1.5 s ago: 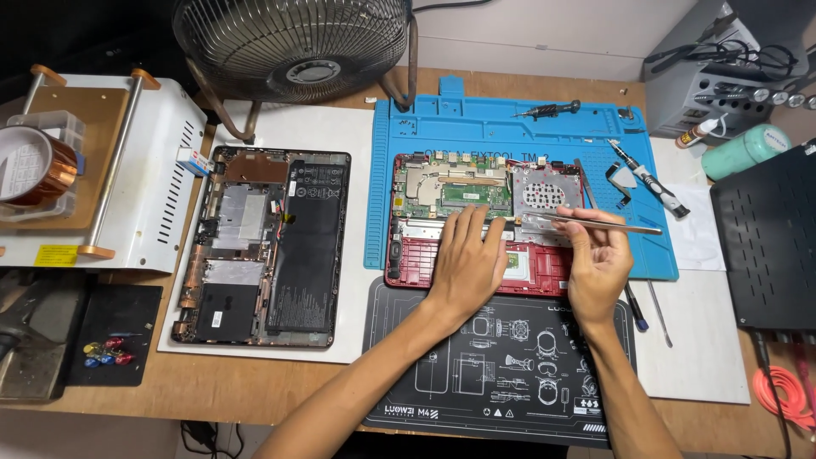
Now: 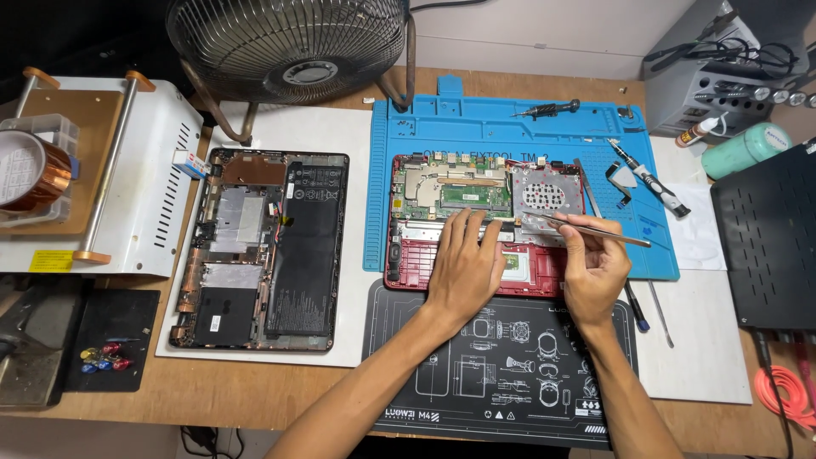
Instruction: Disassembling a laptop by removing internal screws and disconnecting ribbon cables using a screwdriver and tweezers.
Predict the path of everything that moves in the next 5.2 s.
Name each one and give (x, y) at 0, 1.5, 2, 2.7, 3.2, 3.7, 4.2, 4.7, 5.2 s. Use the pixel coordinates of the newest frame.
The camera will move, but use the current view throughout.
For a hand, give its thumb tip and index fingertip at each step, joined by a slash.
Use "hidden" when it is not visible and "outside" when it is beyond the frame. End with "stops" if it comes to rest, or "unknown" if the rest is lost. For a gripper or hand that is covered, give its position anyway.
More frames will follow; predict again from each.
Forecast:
long metal tweezers: (592, 231) (597, 230) (595, 230) (593, 231) (593, 231) (591, 229) (578, 226) stops

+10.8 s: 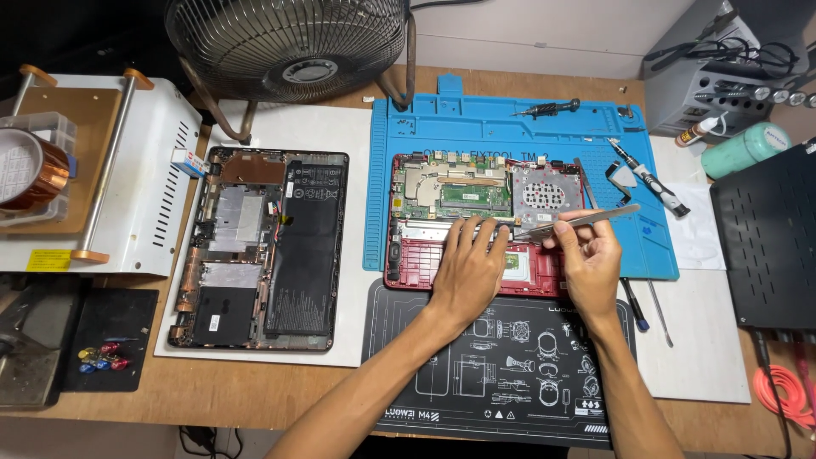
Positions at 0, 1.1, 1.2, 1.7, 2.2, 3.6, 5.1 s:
long metal tweezers: (578, 222) (581, 222) (587, 220) (604, 223) (604, 222) (610, 223) (611, 224)
left hand: (497, 251)/(505, 233) (506, 255)/(514, 244) (505, 255)/(517, 241) (506, 257)/(515, 247) (502, 257)/(516, 249) (502, 251)/(514, 227) (508, 256)/(517, 226)
right hand: (558, 222)/(560, 215) (564, 223)/(564, 215) (569, 221)/(570, 215) (589, 218)/(592, 213) (587, 218)/(591, 212) (592, 217)/(596, 213) (593, 218)/(598, 215)

